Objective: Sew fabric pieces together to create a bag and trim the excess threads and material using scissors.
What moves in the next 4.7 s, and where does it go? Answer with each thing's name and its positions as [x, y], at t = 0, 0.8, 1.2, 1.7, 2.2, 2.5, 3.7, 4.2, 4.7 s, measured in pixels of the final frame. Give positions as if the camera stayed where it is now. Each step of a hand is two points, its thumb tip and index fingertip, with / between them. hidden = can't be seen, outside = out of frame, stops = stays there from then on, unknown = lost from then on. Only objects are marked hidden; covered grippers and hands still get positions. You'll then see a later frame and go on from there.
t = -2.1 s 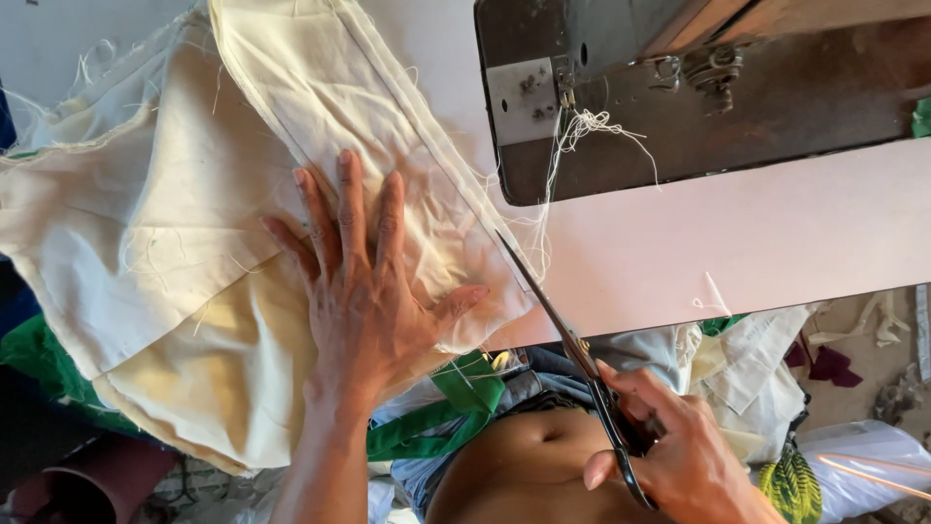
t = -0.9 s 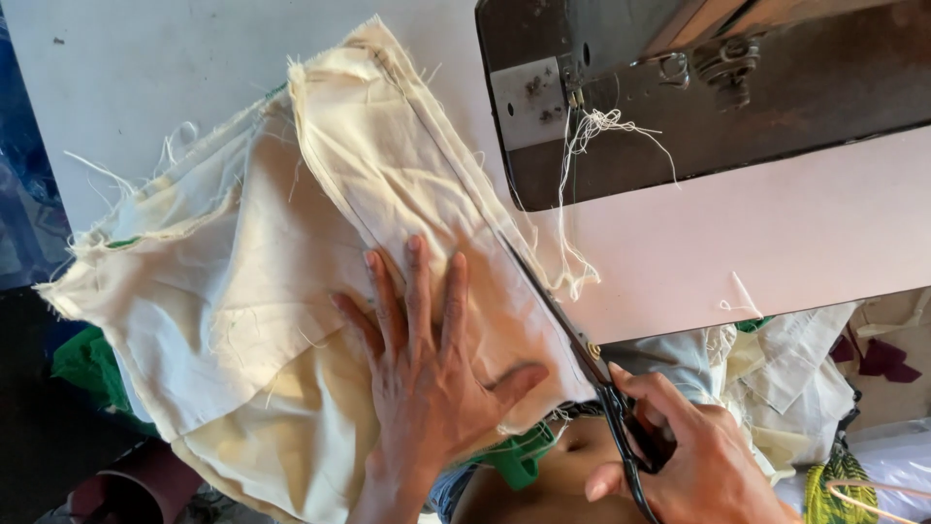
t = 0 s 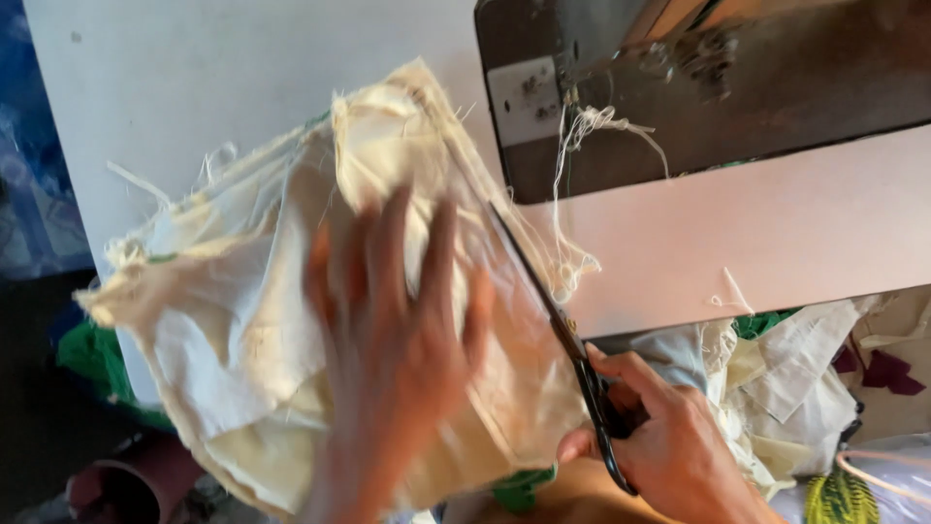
cream fabric bag with green handles: [320, 313] [335, 332] [352, 349] [364, 363] [376, 366] [372, 368] [222, 227] [231, 242] [246, 234]
black-handled tailor's scissors: [567, 335] [558, 326] [554, 323] [566, 338] [547, 302] [553, 305] [663, 389] [596, 361] [573, 331]
left hand: [479, 264]/[448, 197] [466, 218]/[424, 149] [489, 256]/[446, 179] [503, 271]/[460, 202] [513, 290]/[460, 206] [500, 279]/[464, 186] [459, 212]/[445, 214] [464, 250]/[437, 248] [472, 269]/[474, 283]
right hand: [612, 446]/[580, 359] [564, 432]/[583, 352] [528, 447]/[576, 346] [554, 474]/[584, 373] [526, 416]/[561, 336] [532, 422]/[571, 340] [672, 476]/[660, 413] [612, 474]/[606, 383] [548, 454]/[601, 344]

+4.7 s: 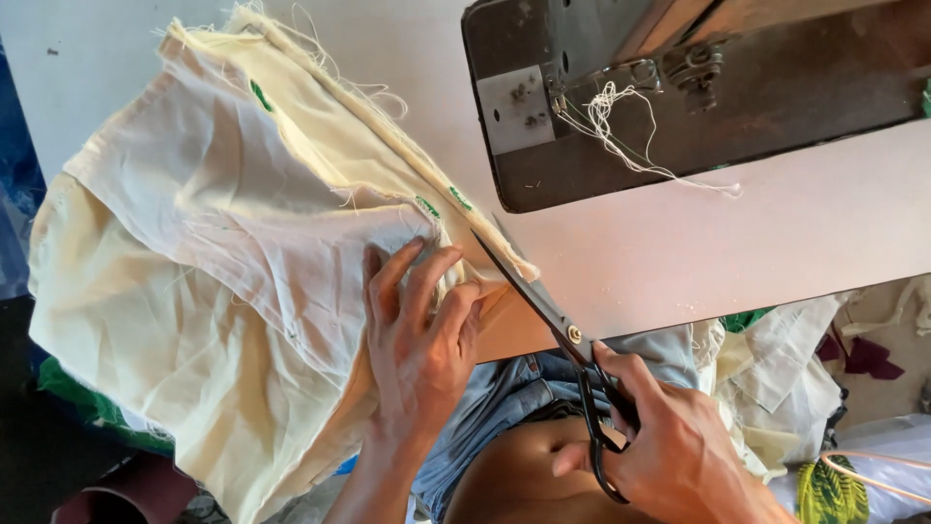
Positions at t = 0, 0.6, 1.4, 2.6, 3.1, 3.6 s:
cream fabric bag with green handles: [247, 255] [266, 267] [319, 273] [342, 281] [318, 316] [333, 338]
black-handled tailor's scissors: [573, 338] [606, 369] [574, 351] [572, 360] [547, 337] [548, 338]
left hand: [474, 281]/[477, 295] [483, 306]/[488, 318] [520, 370]/[525, 376] [558, 444]/[532, 410] [425, 260]/[405, 181] [453, 302]/[437, 228]
right hand: [554, 460]/[600, 349] [607, 487]/[634, 403] [553, 470]/[588, 375] [578, 466]/[588, 386] [543, 446]/[567, 364] [546, 442]/[559, 370]

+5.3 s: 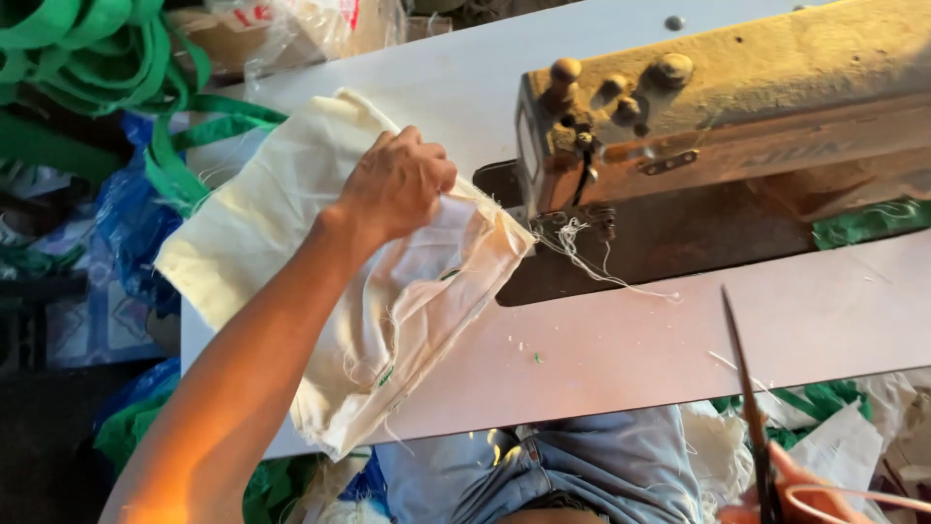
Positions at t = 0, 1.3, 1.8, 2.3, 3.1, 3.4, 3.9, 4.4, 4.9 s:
cream fabric bag with green handles: [342, 269] hidden hidden hidden [342, 509] stops
black-handled tailor's scissors: [754, 415] hidden hidden [758, 246] [758, 246] [758, 246] [746, 221] [684, 315] [570, 490]
cream fabric piece: hidden outside outside [782, 430] [354, 255] [363, 234] [416, 286] [386, 274] [357, 310]
cream fabric piece with hemmed edge: hidden hidden hidden [733, 483] [578, 378] [593, 331] [583, 343] [583, 339] [570, 352]
right hand: [745, 513]/[765, 435] outside outside [799, 517]/[810, 497] [606, 444]/[608, 412] [647, 394]/[650, 389] [774, 307]/[773, 266] unknown

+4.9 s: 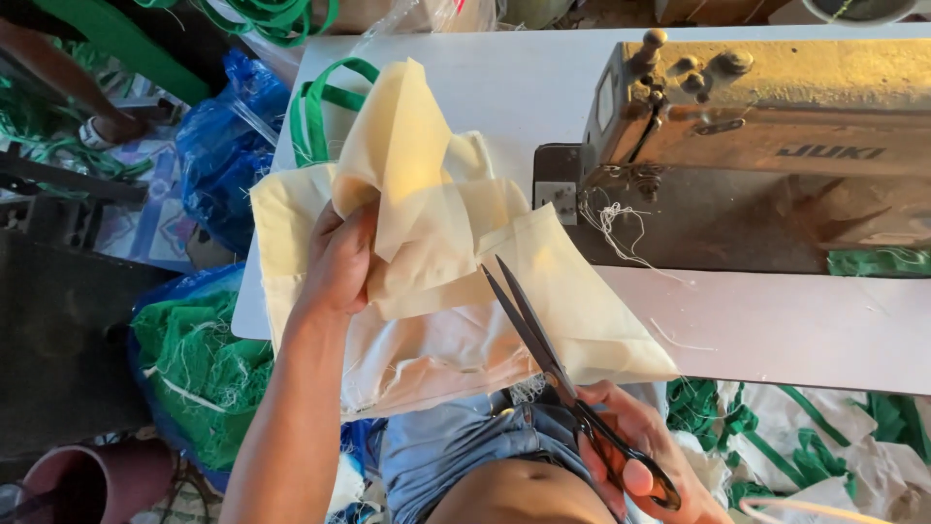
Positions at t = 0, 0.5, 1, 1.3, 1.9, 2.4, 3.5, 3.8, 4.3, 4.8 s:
cream fabric bag with green handles: [393, 313] [393, 313] [393, 313] [393, 313] [393, 313] [393, 313] [341, 273] [349, 270] stops
black-handled tailor's scissors: [564, 390] [536, 373] [539, 363] [543, 354] [653, 355] [765, 267] [748, 246] stops
cream fabric piece: [407, 196] [388, 199] [387, 204] [386, 210] [404, 240] [513, 179] [504, 165] [516, 171] [515, 174] [494, 179]
cream fabric piece with hemmed edge: [582, 306] [571, 310] [570, 306] [575, 322] [575, 322] [575, 322] [563, 282] [567, 284] [552, 296] [552, 296]
left hand: [388, 205]/[394, 191] [367, 218]/[358, 203] [365, 225]/[360, 218] [362, 226]/[360, 214] [368, 254]/[374, 232] [474, 113]/[466, 121] [401, 145]/[382, 125] [496, 177]/[496, 124] [486, 114]/[477, 93] [392, 70]/[413, 63]
right hand: [637, 470]/[573, 400] [609, 454]/[553, 389] [581, 459]/[553, 380] [582, 456]/[549, 373] [647, 346]/[654, 305] [755, 325]/[764, 291] [536, 374]/[544, 348] [518, 333]/[518, 296] [520, 405]/[533, 345] [520, 360]/[529, 334]

